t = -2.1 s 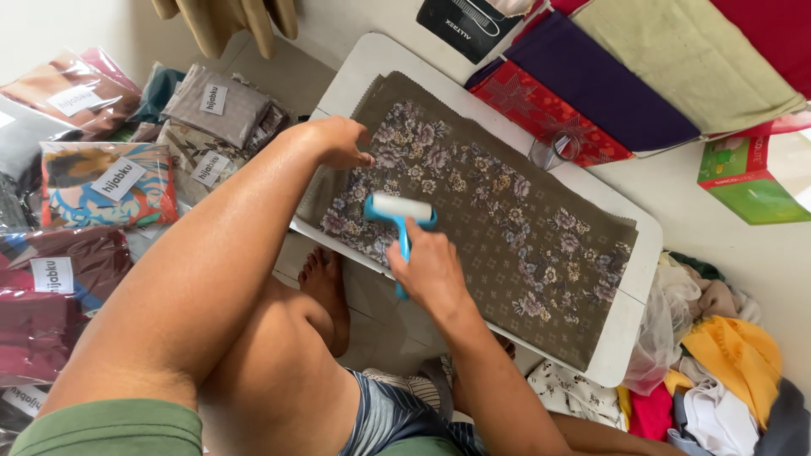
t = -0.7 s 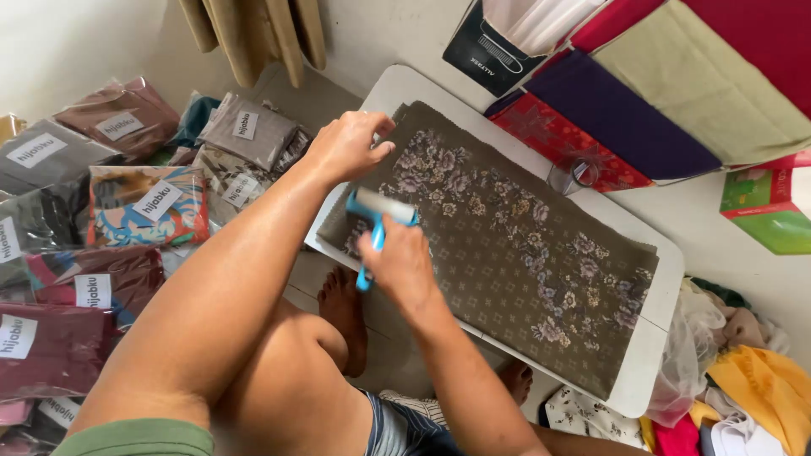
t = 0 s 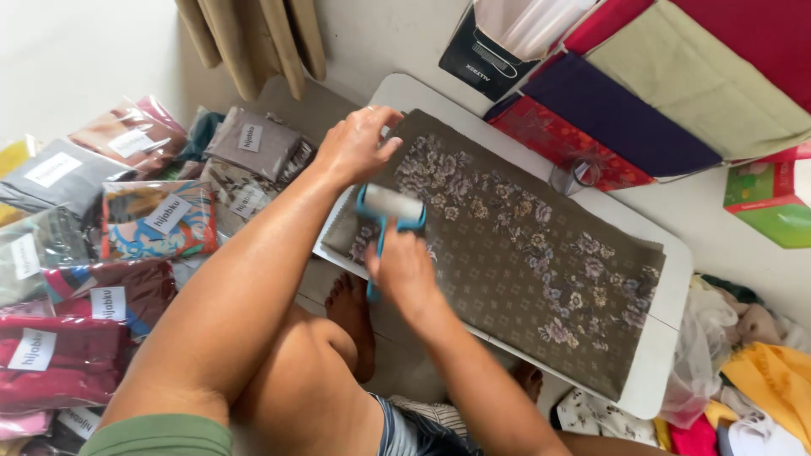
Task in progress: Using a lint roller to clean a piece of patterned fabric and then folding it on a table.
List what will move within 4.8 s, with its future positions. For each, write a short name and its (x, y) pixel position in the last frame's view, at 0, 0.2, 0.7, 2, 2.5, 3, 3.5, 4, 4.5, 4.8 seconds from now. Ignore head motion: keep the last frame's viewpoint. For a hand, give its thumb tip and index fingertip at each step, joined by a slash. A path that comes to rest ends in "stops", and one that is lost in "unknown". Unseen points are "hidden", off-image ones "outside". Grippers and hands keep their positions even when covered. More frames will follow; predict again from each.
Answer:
blue lint roller: (387, 219) (378, 270) outside outside stops
olive floral patterned fabric: (502, 248) (502, 248) (502, 248) (502, 248) (510, 280) (507, 260) (515, 252) (507, 249) (503, 246) (501, 246)
left hand: (394, 141)/(396, 121) (402, 160)/(403, 144) (360, 215)/(374, 174) (353, 265)/(373, 240) (352, 274)/(337, 278) (389, 179)/(379, 175) (404, 160)/(392, 159) (393, 158)/(390, 153) (429, 226)/(431, 198) (418, 230)/(425, 197)
right hand: (372, 242)/(390, 222) (367, 299)/(380, 272) outside (613, 383)/(598, 364) (629, 410)/(619, 412) (657, 313)/(651, 308) (670, 303)/(659, 300) (657, 287)/(650, 282) (632, 340)/(651, 294) (639, 331)/(645, 305)

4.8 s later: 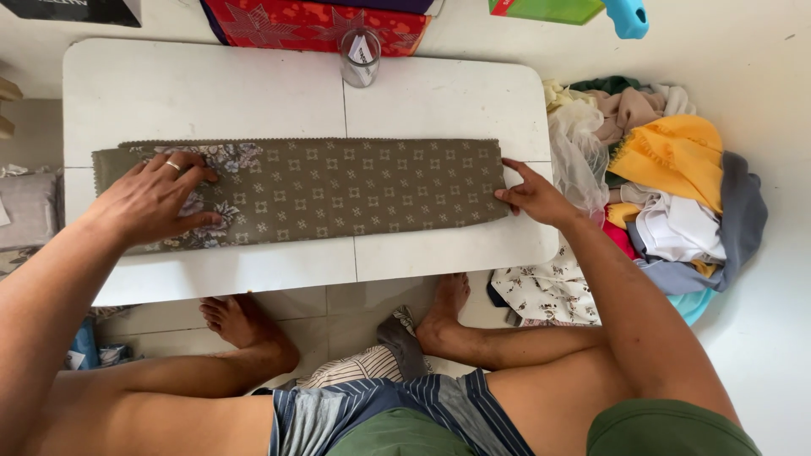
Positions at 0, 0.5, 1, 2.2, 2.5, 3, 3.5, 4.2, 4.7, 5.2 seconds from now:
blue lint roller: (623, 13) (623, 13) (623, 13) outside (411, 168) (486, 161) (398, 156) (496, 141) (510, 146) (490, 148)
left hand: (217, 218)/(211, 176) (196, 228)/(195, 180) (193, 249)/(176, 171) (177, 193)/(162, 141) (201, 208)/(199, 175) (211, 210)/(209, 171) (199, 196)/(194, 156) (198, 198)/(190, 159) stops
right hand: (497, 194)/(501, 160) (496, 220)/(501, 162) (445, 217)/(451, 156) outside (468, 138)/(436, 110) (524, 161)/(502, 147) (430, 158)/(417, 147) (521, 147)/(513, 132) (538, 150)/(530, 134) (520, 151)/(513, 134)

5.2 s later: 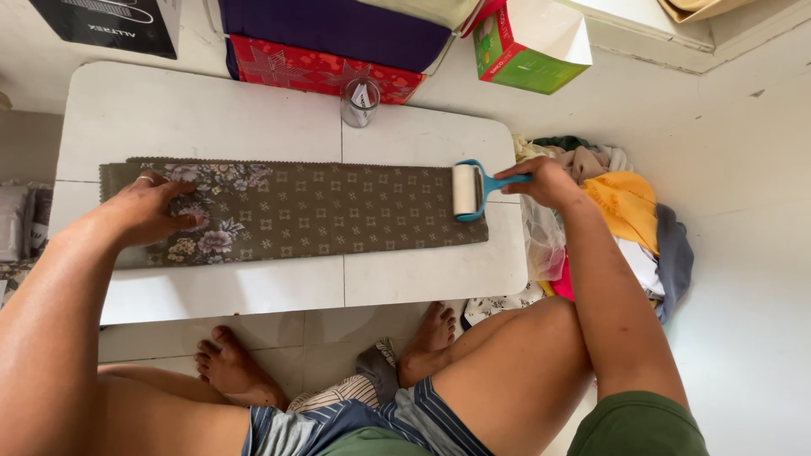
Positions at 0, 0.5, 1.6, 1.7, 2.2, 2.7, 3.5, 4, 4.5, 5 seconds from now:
blue lint roller: (482, 187) (433, 185) (334, 187) (316, 188) (259, 191) (251, 190) (197, 187) (125, 182) (174, 240) (223, 231)
left hand: (198, 220)/(194, 185) (198, 219)/(185, 174) (168, 212)/(165, 192) (169, 211)/(166, 191) (164, 210)/(161, 194) (157, 211)/(145, 198) (121, 189)/(110, 183) (102, 175)/(99, 168) (126, 177)/(115, 165) (176, 217)/(184, 209)
right hand: (503, 193)/(496, 178) (455, 188)/(443, 175) (362, 188)/(343, 176) (344, 191)/(324, 177) (293, 197)/(272, 184) (278, 193)/(257, 177) (227, 185)/(205, 173) (163, 192)/(133, 171) (211, 245)/(183, 227) (261, 237)/(236, 222)

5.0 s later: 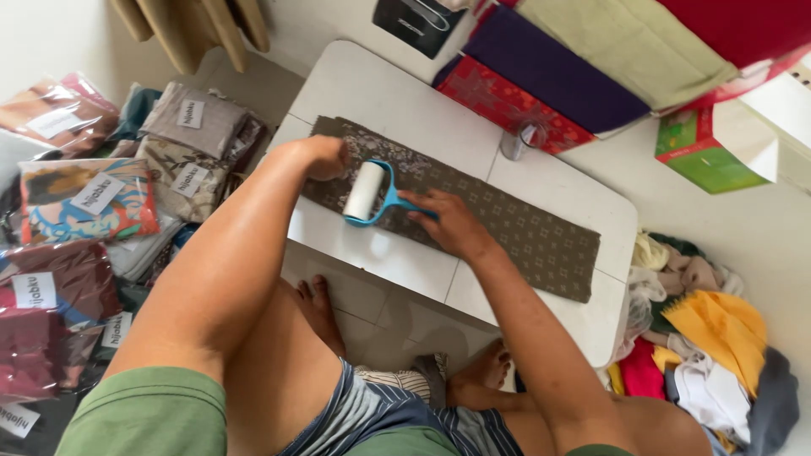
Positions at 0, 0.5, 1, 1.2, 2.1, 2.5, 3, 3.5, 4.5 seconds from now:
blue lint roller: (385, 198) (510, 239) (411, 206) (493, 234) (589, 279) (571, 272) (625, 285) (600, 249) (599, 249)
left hand: (342, 173)/(346, 170) (337, 199)/(338, 173) (333, 187)/(321, 178) (332, 189)/(323, 179) (340, 190)/(328, 177) (340, 189)/(324, 177) (335, 187)/(320, 174) (342, 188)/(331, 175) (340, 182)/(329, 144)
right hand: (410, 214)/(398, 195) (536, 254)/(523, 236) (430, 221)/(417, 199) (511, 252)/(496, 228) (614, 300)/(599, 275) (590, 293)/(580, 268) (646, 303)/(633, 282) (607, 261)/(613, 255) (614, 262)/(617, 247)

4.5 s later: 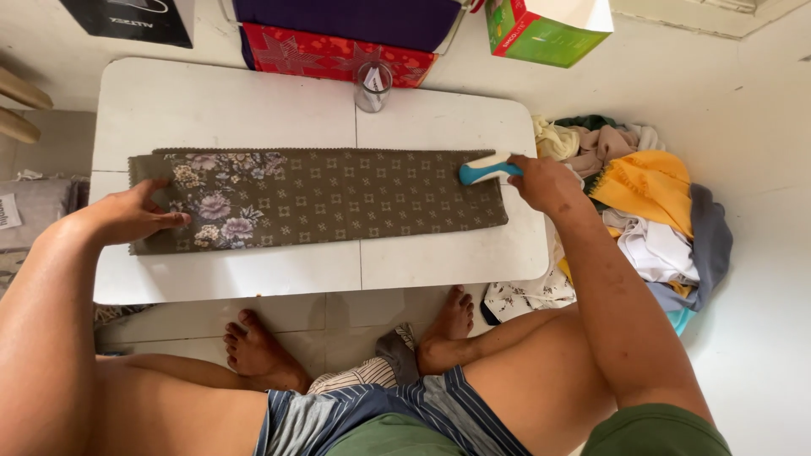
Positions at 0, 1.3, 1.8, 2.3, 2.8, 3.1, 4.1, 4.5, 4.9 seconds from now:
blue lint roller: (493, 168) (230, 182) (193, 183) (437, 167) (496, 170) (508, 178) (481, 198) (356, 209) (327, 192)
left hand: (190, 219)/(166, 182) (150, 175)/(140, 158) (177, 186)/(162, 157) (191, 204)/(172, 181) (206, 197)/(191, 173) (338, 223)/(346, 219) (316, 213)/(315, 208) (295, 222)/(293, 216) (193, 188)/(151, 158)
right hand: (509, 176)/(510, 159) (256, 176)/(234, 166) (227, 184)/(201, 169) (465, 170)/(441, 156) (518, 174)/(501, 158) (532, 183)/(514, 166) (508, 201)/(487, 189) (378, 214)/(359, 201) (243, 230)/(214, 211)

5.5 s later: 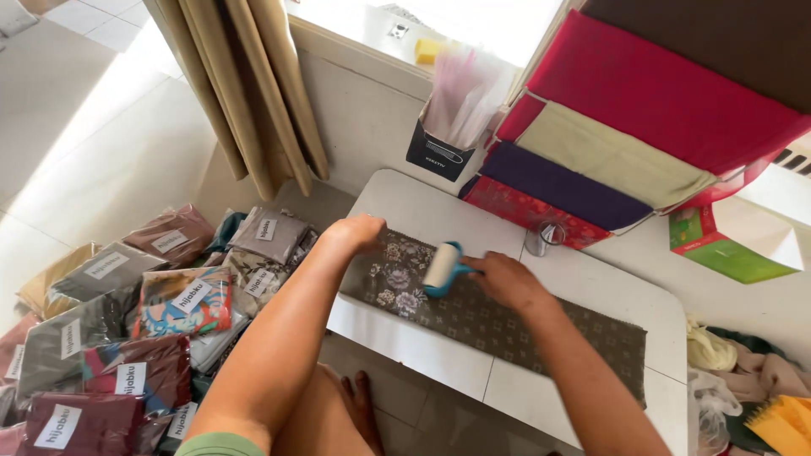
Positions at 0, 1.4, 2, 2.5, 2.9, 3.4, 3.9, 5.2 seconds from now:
blue lint roller: (454, 269) (653, 350) (634, 330) (651, 372) (779, 244) (754, 249) stops
olive floral patterned fabric: (484, 310) (484, 310) (484, 310) (484, 310) (484, 310) (484, 310) (488, 314) (506, 306)
left hand: (385, 248)/(382, 234) (375, 262)/(378, 260) (379, 260)/(379, 252) (389, 248)/(396, 223) (392, 261)/(409, 220) (391, 264)/(407, 235) (392, 266)/(401, 248) (387, 250)/(391, 238)
right hand: (472, 275)/(458, 260) (692, 368)/(672, 342) (645, 349)/(651, 334) (687, 384)/(671, 365) (804, 277)/outside (624, 292)/(631, 263) (582, 337)/(590, 321) (639, 346)/(637, 327)

